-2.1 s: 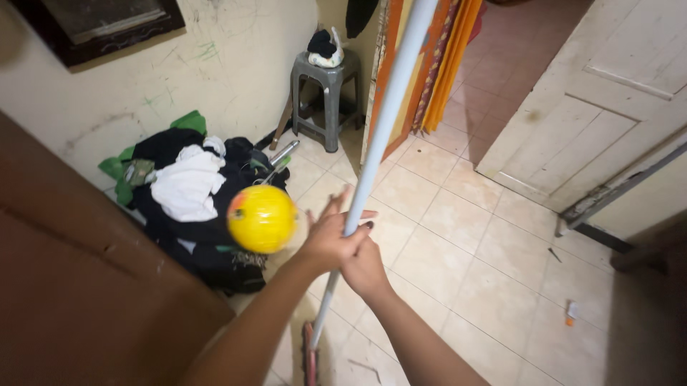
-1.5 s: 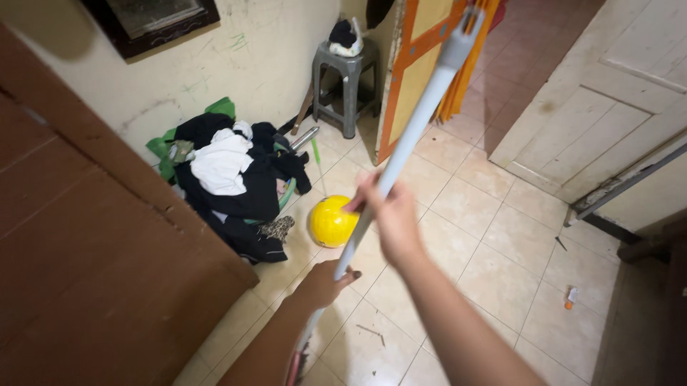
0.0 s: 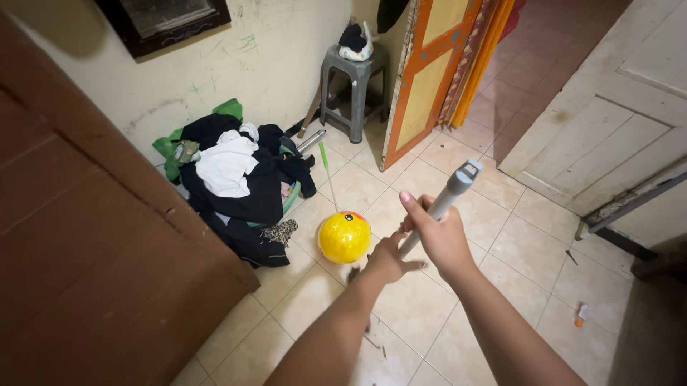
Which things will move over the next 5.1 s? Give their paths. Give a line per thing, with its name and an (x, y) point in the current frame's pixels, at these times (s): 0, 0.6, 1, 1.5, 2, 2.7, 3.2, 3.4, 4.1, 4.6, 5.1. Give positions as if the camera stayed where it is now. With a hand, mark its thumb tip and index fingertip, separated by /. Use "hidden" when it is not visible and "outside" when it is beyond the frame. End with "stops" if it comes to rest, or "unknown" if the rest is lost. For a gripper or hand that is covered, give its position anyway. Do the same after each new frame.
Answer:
broom with pale grey handle: (406, 247) (426, 183) (403, 177) (410, 156) (359, 123) (344, 123) (342, 125) (344, 125) (396, 174) (387, 225) (355, 274)
yellow duck balloon on a stick: (343, 237) (343, 237) (344, 229) (357, 168) (214, 70) (199, 78) (190, 77) (194, 75) (324, 128) stops
left hand: (424, 267)/(403, 233) (366, 240)/(361, 207) (352, 242)/(362, 214) (350, 168)/(332, 147) (206, 85)/(214, 88) (199, 88)/(207, 99) (209, 113)/(215, 119) (215, 101)/(216, 112) (408, 197)/(399, 175) (368, 252)/(362, 256) (356, 279)/(355, 269)
right hand: (405, 195)/(411, 223) (424, 165)/(421, 182) (406, 144)/(406, 156) (403, 145)/(401, 160) (349, 112)/(354, 131) (334, 116)/(340, 133) (333, 118)/(340, 135) (335, 118)/(341, 135) (399, 119)/(396, 143) (506, 113)/(491, 160) (399, 231)/(398, 249)

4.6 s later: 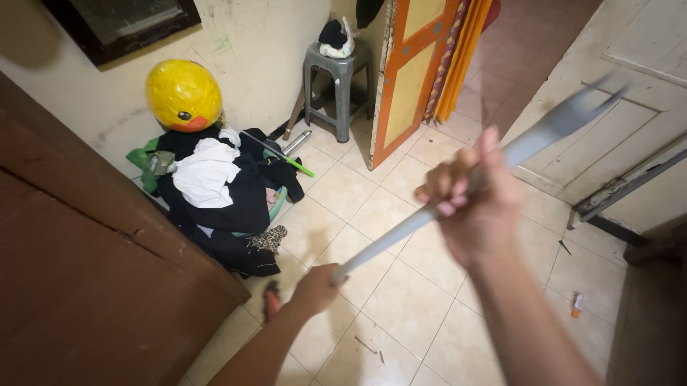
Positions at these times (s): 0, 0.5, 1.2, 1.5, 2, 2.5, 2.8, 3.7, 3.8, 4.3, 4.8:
broom with pale grey handle: (360, 258) (333, 305) (398, 311) (379, 347) (393, 361) (407, 377) outside outside outside outside outside
left hand: (347, 278)/(342, 281) (339, 302)/(339, 289) (402, 296)/(409, 287) (390, 321)/(379, 301) (413, 333)/(400, 307) (416, 354)/(413, 343) outside outside outside outside outside
right hand: (488, 135)/(472, 192) (371, 269)/(372, 288) (510, 271)/(498, 284) (514, 254)/(503, 307) (418, 339)/outside (543, 313)/(571, 369) (476, 366)/outside unknown

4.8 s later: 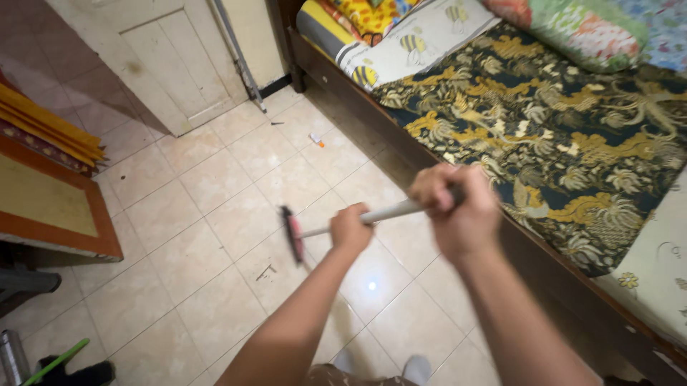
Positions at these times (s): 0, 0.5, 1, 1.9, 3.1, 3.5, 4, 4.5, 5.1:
broom with pale grey handle: (360, 220) (487, 195) (415, 163) (397, 100) (311, 41) outside outside outside outside
left hand: (370, 221)/(373, 218) (497, 200)/(489, 204) (409, 177)/(406, 175) (404, 115)/(403, 120) (321, 63)/(324, 61) (320, 15)/(322, 10) (315, 10)/(318, 19) (300, 17)/(300, 14) outside
right hand: (458, 166)/(448, 190) (501, 144)/(492, 153) (460, 128)/(467, 141) (404, 59)/(412, 70) (325, 3)/(331, 10) outside outside outside outside

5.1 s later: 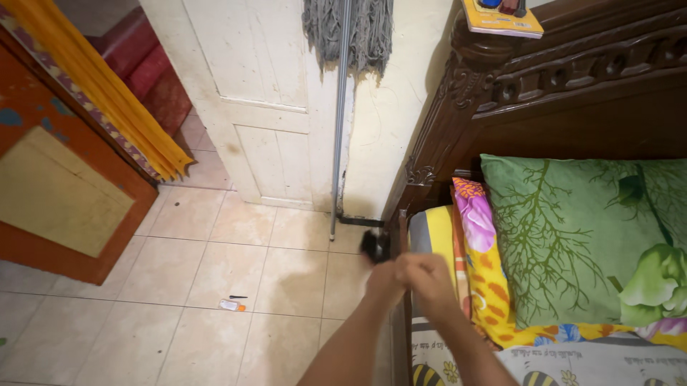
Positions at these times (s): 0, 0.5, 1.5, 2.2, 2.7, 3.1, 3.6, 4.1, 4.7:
broom with pale grey handle: (389, 268) (309, 297) (206, 330) outside outside outside outside outside outside
left hand: (412, 271)/(409, 270) (325, 292)/(325, 290) (247, 309)/(244, 307) outside outside outside/(98, 375) outside outside outside
right hand: (403, 274)/(405, 286) (357, 254)/(369, 277) (196, 302)/(203, 322) outside outside outside outside outside outside

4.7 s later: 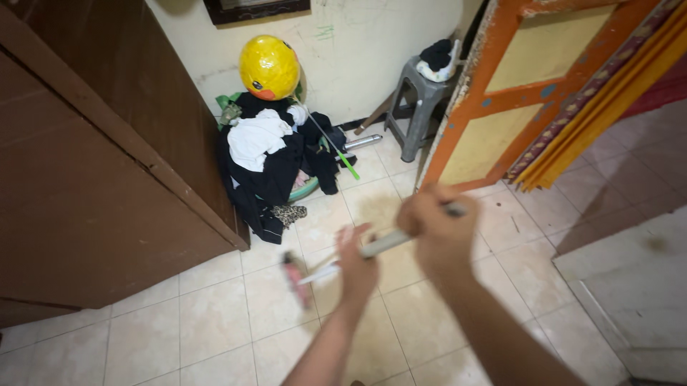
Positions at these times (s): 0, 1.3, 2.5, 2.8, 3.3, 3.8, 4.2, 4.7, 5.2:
broom with pale grey handle: (360, 254) (408, 178) (593, 199) (521, 258) (589, 260) (625, 259) (587, 341) (681, 296) outside
left hand: (374, 239)/(369, 227) (409, 189)/(397, 169) (579, 201)/(568, 199) (505, 264)/(499, 251) (582, 273)/(584, 262) (604, 261)/(599, 262) (574, 333)/(554, 326) (677, 294)/(658, 282) outside/(683, 287)
right hand: (417, 199)/(432, 220) (462, 152)/(462, 161) outside (602, 208)/(621, 224) (651, 236)/(646, 245) outside (677, 288)/outside outside outside

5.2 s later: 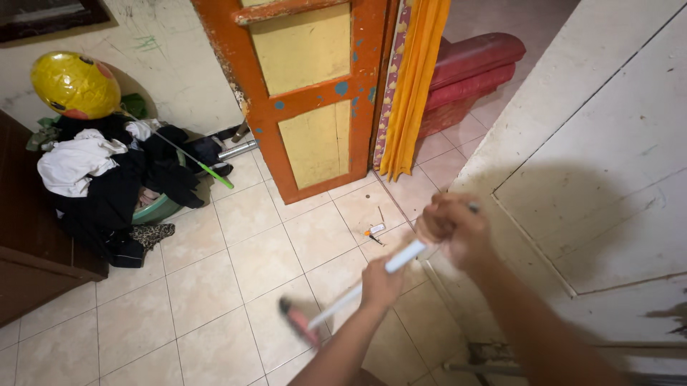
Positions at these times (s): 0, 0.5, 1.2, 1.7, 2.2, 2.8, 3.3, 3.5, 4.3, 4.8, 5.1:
broom with pale grey handle: (378, 274) (400, 269) (455, 202) (420, 205) (407, 155) (379, 99) (349, 144) (372, 136) (389, 104) (388, 131) (402, 106)
left hand: (402, 262)/(394, 260) (416, 266)/(413, 252) (465, 228)/(474, 231) (430, 231)/(433, 229) (413, 175)/(415, 176) (398, 122)/(397, 112) (362, 157)/(357, 147) (386, 154)/(388, 143) (401, 123)/(404, 118) (404, 158)/(406, 148) (417, 128)/(417, 123)
right hand: (435, 207)/(455, 223) (425, 241)/(431, 255) (520, 105)/(517, 136) (438, 137)/(429, 163) (440, 126)/(426, 144) (422, 32)/(419, 61) (371, 97)/(367, 106) (396, 92)/(391, 106) (439, 44)/(440, 72) (405, 82)/(404, 103) (390, 67)/(395, 72)

